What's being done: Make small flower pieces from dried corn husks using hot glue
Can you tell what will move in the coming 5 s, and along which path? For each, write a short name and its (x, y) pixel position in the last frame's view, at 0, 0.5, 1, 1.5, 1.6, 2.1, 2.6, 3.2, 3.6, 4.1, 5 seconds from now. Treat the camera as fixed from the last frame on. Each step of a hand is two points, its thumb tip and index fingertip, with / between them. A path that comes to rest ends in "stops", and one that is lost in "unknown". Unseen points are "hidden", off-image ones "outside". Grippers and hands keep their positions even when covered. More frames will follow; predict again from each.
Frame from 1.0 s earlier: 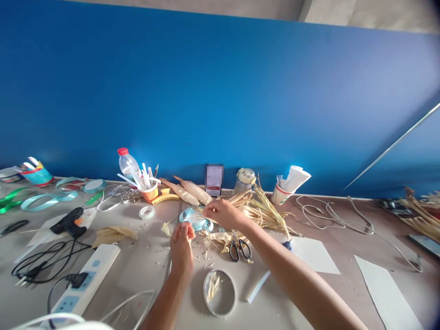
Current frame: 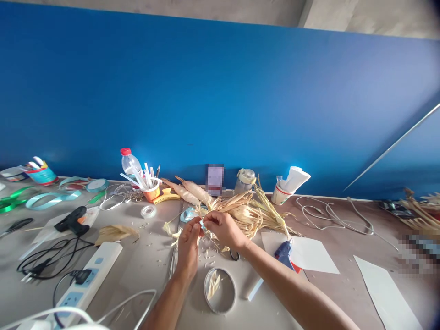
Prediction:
small corn husk flower piece: (201, 223) (179, 216) (195, 218) (199, 219) (203, 221) (212, 230) (211, 232) (208, 234) stops
left hand: (198, 223)/(200, 221) (186, 219)/(186, 222) (201, 224)/(202, 228) (203, 226)/(205, 228) (208, 228)/(210, 230) (220, 239)/(221, 234) (213, 233)/(214, 235) (217, 236)/(219, 239) (217, 236)/(219, 240) (218, 238)/(221, 243) (216, 235)/(219, 236)
right hand: (206, 223)/(204, 227) (232, 217)/(230, 224) (226, 198)/(221, 186) (230, 202)/(228, 202) (228, 213)/(226, 211) (218, 229)/(211, 234) (217, 237)/(218, 231) (217, 238)/(217, 233) (220, 236)/(218, 231) (220, 237)/(218, 235) (226, 236)/(220, 228)

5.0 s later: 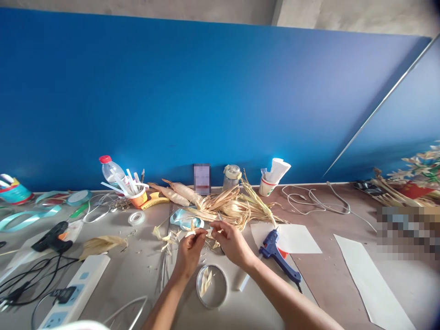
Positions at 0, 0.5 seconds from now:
left hand: (204, 233)/(208, 233) (207, 236)/(207, 245)

